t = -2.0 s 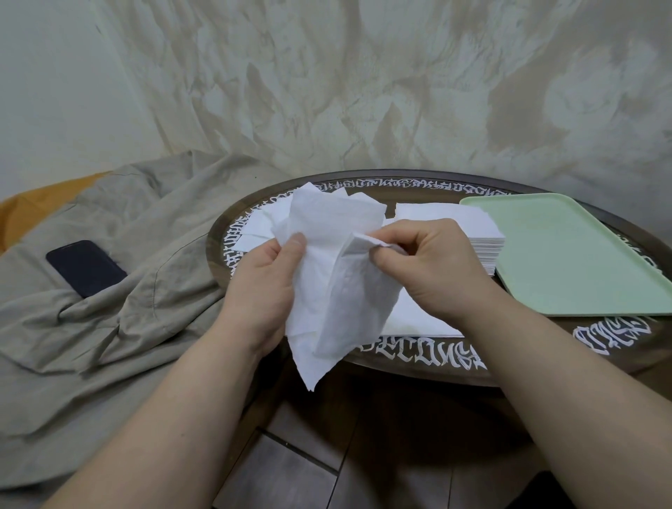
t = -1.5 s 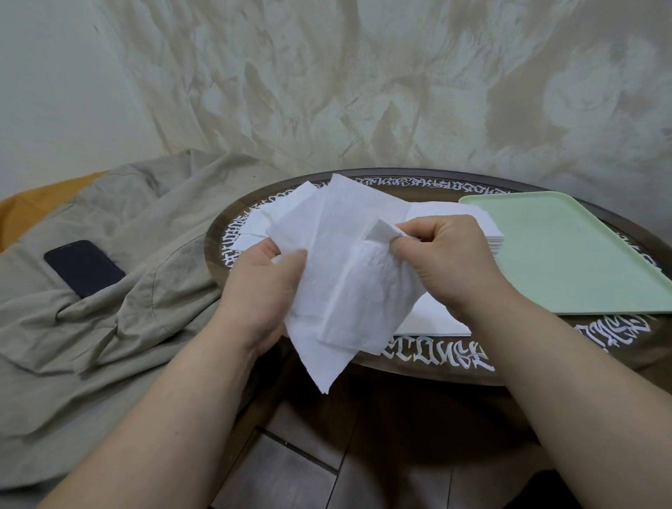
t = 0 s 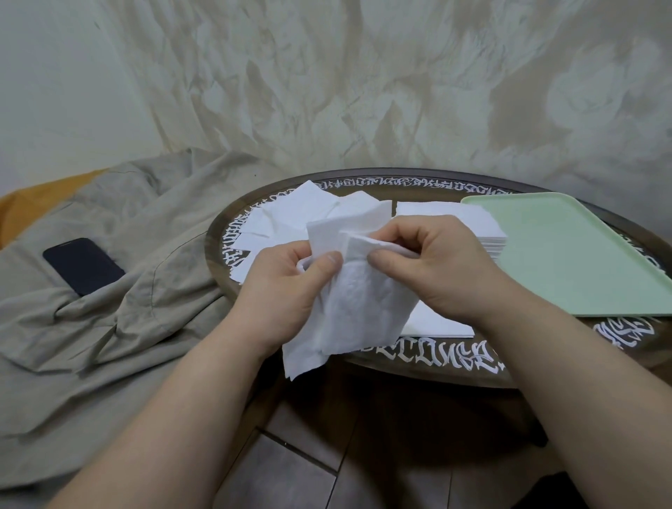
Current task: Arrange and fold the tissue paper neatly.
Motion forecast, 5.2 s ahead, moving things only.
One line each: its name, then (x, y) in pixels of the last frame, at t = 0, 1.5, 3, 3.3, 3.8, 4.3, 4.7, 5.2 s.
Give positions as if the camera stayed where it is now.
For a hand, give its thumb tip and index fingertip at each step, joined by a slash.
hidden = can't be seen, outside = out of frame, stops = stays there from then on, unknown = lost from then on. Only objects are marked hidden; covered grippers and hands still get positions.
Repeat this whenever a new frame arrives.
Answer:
bunch of white tissues: (346, 294) (349, 294) (346, 278) (343, 305) (349, 324) (361, 307) (366, 312) (367, 317)
left hand: (339, 254)/(354, 259) (341, 263)/(355, 261) (314, 235)/(313, 234) (334, 246)/(327, 241) (309, 247)/(330, 231) (334, 252)/(353, 256) (331, 250)/(361, 254) (331, 252)/(360, 251)
right hand: (370, 255)/(365, 259) (364, 252)/(367, 257) (369, 253)/(364, 259) (358, 295)/(361, 303) (368, 313)/(367, 317) (368, 260)/(368, 268) (370, 258)/(371, 263) (370, 255)/(370, 261)

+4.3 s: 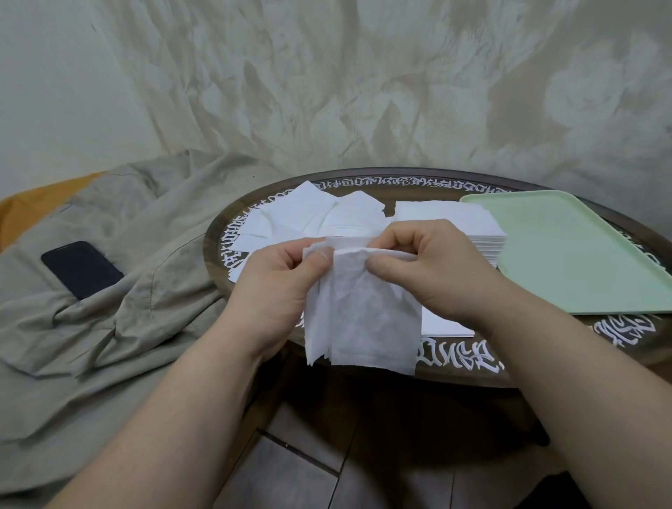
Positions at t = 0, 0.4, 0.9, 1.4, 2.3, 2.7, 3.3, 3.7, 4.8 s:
bunch of white tissues: (360, 307) (365, 313) (367, 317) (354, 299) (364, 280) (366, 314) (368, 290) (371, 297) (354, 289)
left hand: (333, 253)/(352, 256) (329, 251)/(360, 254) (330, 253)/(359, 252) (335, 258)/(355, 255) (283, 248)/(310, 239) (357, 264)/(347, 227) (327, 245)/(358, 245) (330, 250)/(359, 253) (327, 242)/(355, 243)
right hand: (367, 260)/(367, 268) (369, 258)/(369, 264) (369, 256)/(369, 261) (366, 252)/(370, 232) (400, 254)/(392, 252) (372, 277)/(353, 280) (384, 255)/(373, 250) (379, 256)/(371, 250) (366, 226)/(366, 196)

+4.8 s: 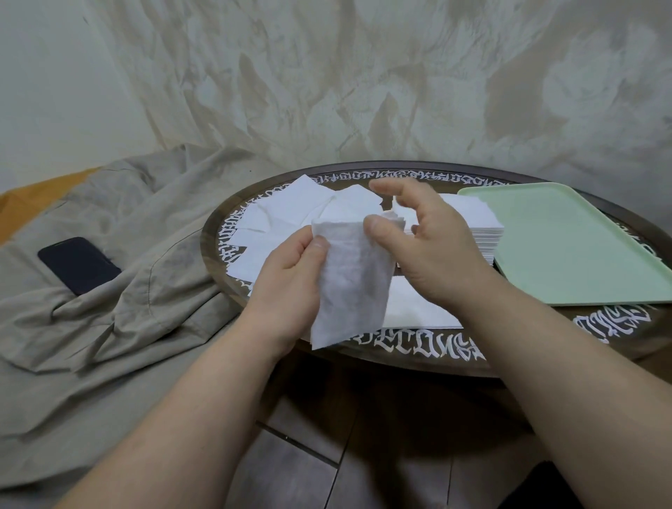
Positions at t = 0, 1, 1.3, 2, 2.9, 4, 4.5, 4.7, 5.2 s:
bunch of white tissues: (352, 281) (344, 255) (387, 249) (410, 288) (406, 292) (407, 297) (395, 300) (392, 317) (392, 317)
bunch of white tissues: hidden hidden hidden (280, 265) (280, 265) (280, 265) (280, 265) (280, 265) (273, 245)
left hand: (324, 234)/(352, 236) (297, 241)/(300, 233) (337, 264)/(336, 260) (364, 301)/(369, 301) (356, 302)/(359, 293) (373, 315)/(368, 304) (370, 315)/(361, 285) (325, 281)/(318, 256) (258, 278)/(254, 262)
right hand: (363, 218)/(363, 188) (370, 285)/(365, 275) (413, 281)/(407, 259) (462, 306)/(450, 271) (469, 297)/(461, 283) (450, 309)/(459, 315) (412, 302)/(416, 289) (355, 294)/(353, 265) (297, 271)/(303, 263)

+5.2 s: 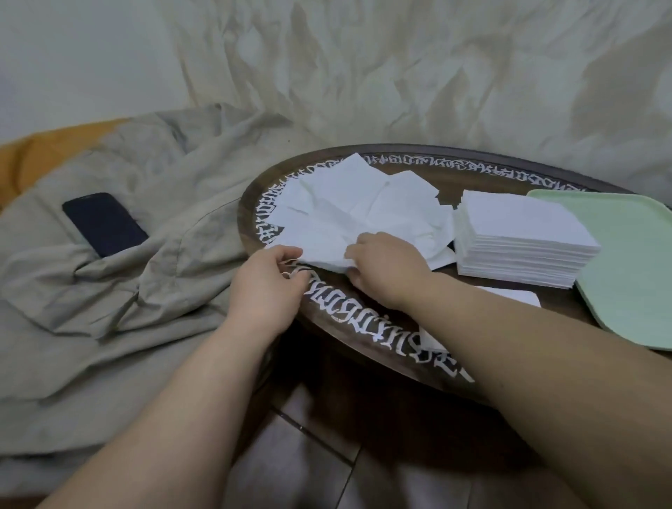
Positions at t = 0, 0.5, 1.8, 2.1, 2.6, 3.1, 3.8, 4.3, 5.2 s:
bunch of white tissues: (323, 233) (330, 164) (497, 275) (451, 255) (440, 246) (426, 285) (433, 294) (419, 285) (421, 287)
left hand: (303, 269)/(300, 250) (337, 227)/(315, 226) (431, 268)/(446, 254) (426, 238)/(423, 250) (390, 237)/(395, 262) (416, 226)/(411, 252) (414, 249)/(421, 258) (408, 242)/(423, 249) (412, 250)/(427, 246)
right hand: (345, 264)/(350, 256) (352, 200)/(357, 204) (462, 258)/(458, 258) (452, 243)/(431, 270) (472, 236)/(491, 260) (417, 274)/(419, 281) (427, 263)/(460, 250) (427, 274)/(437, 228) (423, 257)/(465, 209)

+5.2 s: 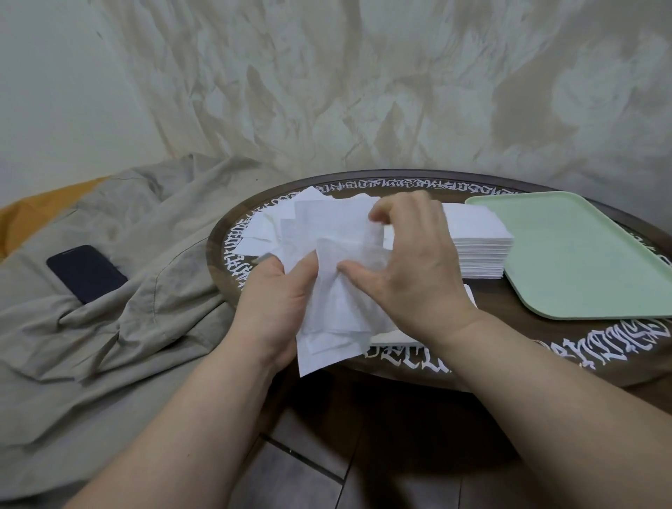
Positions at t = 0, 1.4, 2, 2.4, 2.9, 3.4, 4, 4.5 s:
bunch of white tissues: (336, 283) (351, 284) (356, 290) (363, 298) (361, 300) (360, 301) (353, 298) (348, 293)
left hand: (334, 256)/(346, 252) (332, 262)/(342, 263) (338, 252)/(351, 260) (352, 260)/(366, 265) (345, 266)/(363, 270) (351, 267)/(368, 271) (350, 265)/(368, 271) (327, 250)/(351, 258)
right hand: (344, 261)/(371, 218) (369, 248)/(373, 252) (360, 242)/(365, 253) (369, 239)/(373, 251) (367, 244)/(370, 251) (363, 249)/(363, 253) (358, 254)/(354, 238) (371, 239)/(372, 240)

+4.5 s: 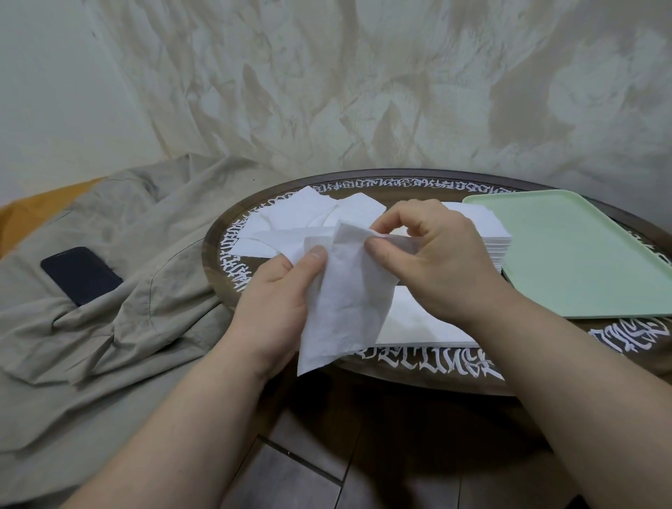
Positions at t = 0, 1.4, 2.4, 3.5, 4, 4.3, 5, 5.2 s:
bunch of white tissues: (344, 294) (361, 306) (333, 284) (355, 297) (362, 320) (362, 313) (358, 311) (343, 306)
left hand: (323, 250)/(347, 258) (342, 267)/(334, 278) (316, 242)/(333, 255) (324, 248)/(344, 253) (334, 257)/(358, 260) (339, 261)/(371, 260) (339, 254)/(362, 261) (322, 252)/(355, 257)
right hand: (367, 239)/(368, 240) (358, 254)/(361, 257) (354, 269)/(358, 273) (362, 250)/(363, 255) (361, 254)/(366, 260) (359, 255)/(365, 261) (355, 249)/(357, 244) (360, 250)/(345, 229)

